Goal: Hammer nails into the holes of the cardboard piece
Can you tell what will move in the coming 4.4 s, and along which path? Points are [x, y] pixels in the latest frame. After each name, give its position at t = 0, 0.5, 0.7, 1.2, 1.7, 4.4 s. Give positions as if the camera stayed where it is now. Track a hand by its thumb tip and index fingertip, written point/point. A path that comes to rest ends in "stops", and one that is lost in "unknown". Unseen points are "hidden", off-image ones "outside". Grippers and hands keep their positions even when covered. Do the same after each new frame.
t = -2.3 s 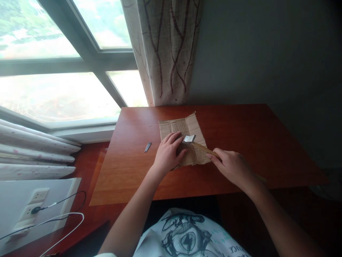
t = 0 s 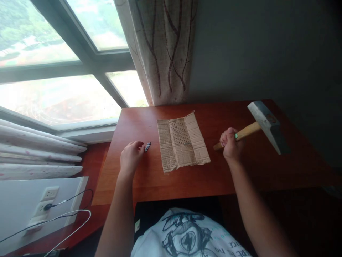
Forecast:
wooden-handled hammer: [249, 130] [245, 137] [246, 140] [244, 142] [243, 144] hidden
small metal nail: hidden [148, 145] [148, 145] [160, 139] [180, 142] [184, 144]
left hand: [144, 146]/[143, 146] [147, 145]/[146, 147] [147, 145]/[145, 147] [161, 141]/[158, 139] [180, 143]/[180, 142] [181, 144]/[183, 144]
right hand: [231, 129]/[229, 142] [227, 133]/[227, 145] [227, 134]/[226, 147] unknown

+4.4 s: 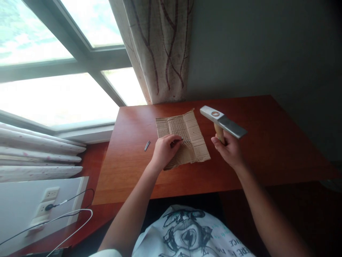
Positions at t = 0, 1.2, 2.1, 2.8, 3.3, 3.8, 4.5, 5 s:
left hand: [180, 142]/[182, 142] [179, 142]/[182, 142] [179, 142]/[182, 140] [182, 150]/[181, 136] [182, 150]/[181, 137] [182, 150]/[181, 138] [180, 150]/[183, 148] [179, 158]/[186, 150]

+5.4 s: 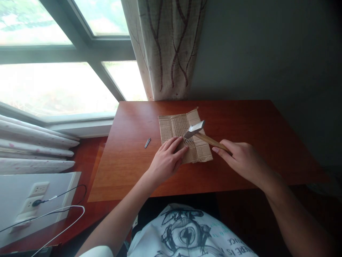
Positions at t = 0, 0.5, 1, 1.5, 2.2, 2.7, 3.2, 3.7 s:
wooden-handled hammer: [207, 140] [206, 141] [205, 141] [205, 142] [203, 143] [204, 143] [211, 138] [249, 121]
right hand: [215, 150]/[226, 157] [214, 151]/[225, 158] [212, 151]/[223, 157] [212, 151]/[222, 157] [210, 152]/[219, 157] [211, 151]/[219, 157] [215, 147]/[222, 153] [232, 125]/[236, 139]

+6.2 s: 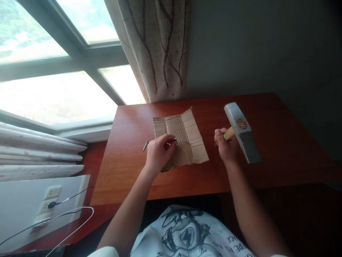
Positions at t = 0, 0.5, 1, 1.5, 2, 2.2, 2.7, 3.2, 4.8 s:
wooden-handled hammer: hidden hidden hidden [203, 133] [196, 143] [198, 142] [201, 141] [198, 142] [214, 135]
left hand: [174, 143]/[174, 141] [175, 143]/[176, 142] [176, 144]/[177, 144] [175, 144]/[177, 144] [174, 144]/[176, 145] [174, 144]/[176, 145] [175, 146]/[177, 142] [179, 153]/[177, 138] [178, 151]/[177, 139]

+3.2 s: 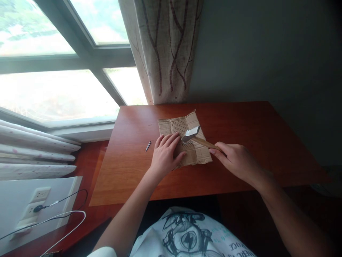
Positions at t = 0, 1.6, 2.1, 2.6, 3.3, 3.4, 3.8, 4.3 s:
wooden-handled hammer: [204, 143] [219, 136] [250, 139] [247, 136] [249, 141] [248, 142] [246, 140] [246, 140]
small metal nail: hidden hidden [148, 145] [149, 143] [151, 143] [151, 143] [149, 140] [169, 138]
left hand: [184, 152]/[182, 138] [184, 151]/[183, 139] [146, 145]/[146, 141] [148, 145]/[148, 146] [149, 144]/[149, 144] [149, 143]/[149, 144] [149, 141]/[150, 140] [172, 142]/[171, 140]
right hand: [212, 151]/[219, 157] [217, 144]/[221, 149] [232, 133]/[233, 147] [232, 133]/[230, 147] [232, 136]/[231, 148] stops

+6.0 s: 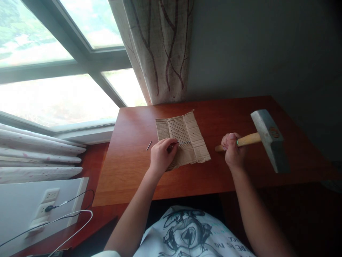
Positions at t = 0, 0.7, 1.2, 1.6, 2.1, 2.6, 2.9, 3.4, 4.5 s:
wooden-handled hammer: [250, 139] [201, 140] [198, 141] [196, 142] [196, 142] [196, 143] [200, 141] [199, 143] [195, 146]
left hand: [176, 145]/[177, 144] [176, 145]/[177, 145] [175, 144]/[176, 145] [175, 145]/[176, 144] [176, 144]/[176, 144] [176, 145]/[177, 145] [174, 146]/[177, 144] [179, 152]/[178, 141] [179, 152]/[177, 141]
right hand: [231, 134]/[230, 147] [209, 149]/[218, 154] [204, 149]/[213, 154] [204, 150]/[211, 154] [204, 150]/[211, 155] [204, 150]/[211, 155] [206, 150]/[214, 156] [206, 152]/[214, 158] [202, 154]/[208, 159]

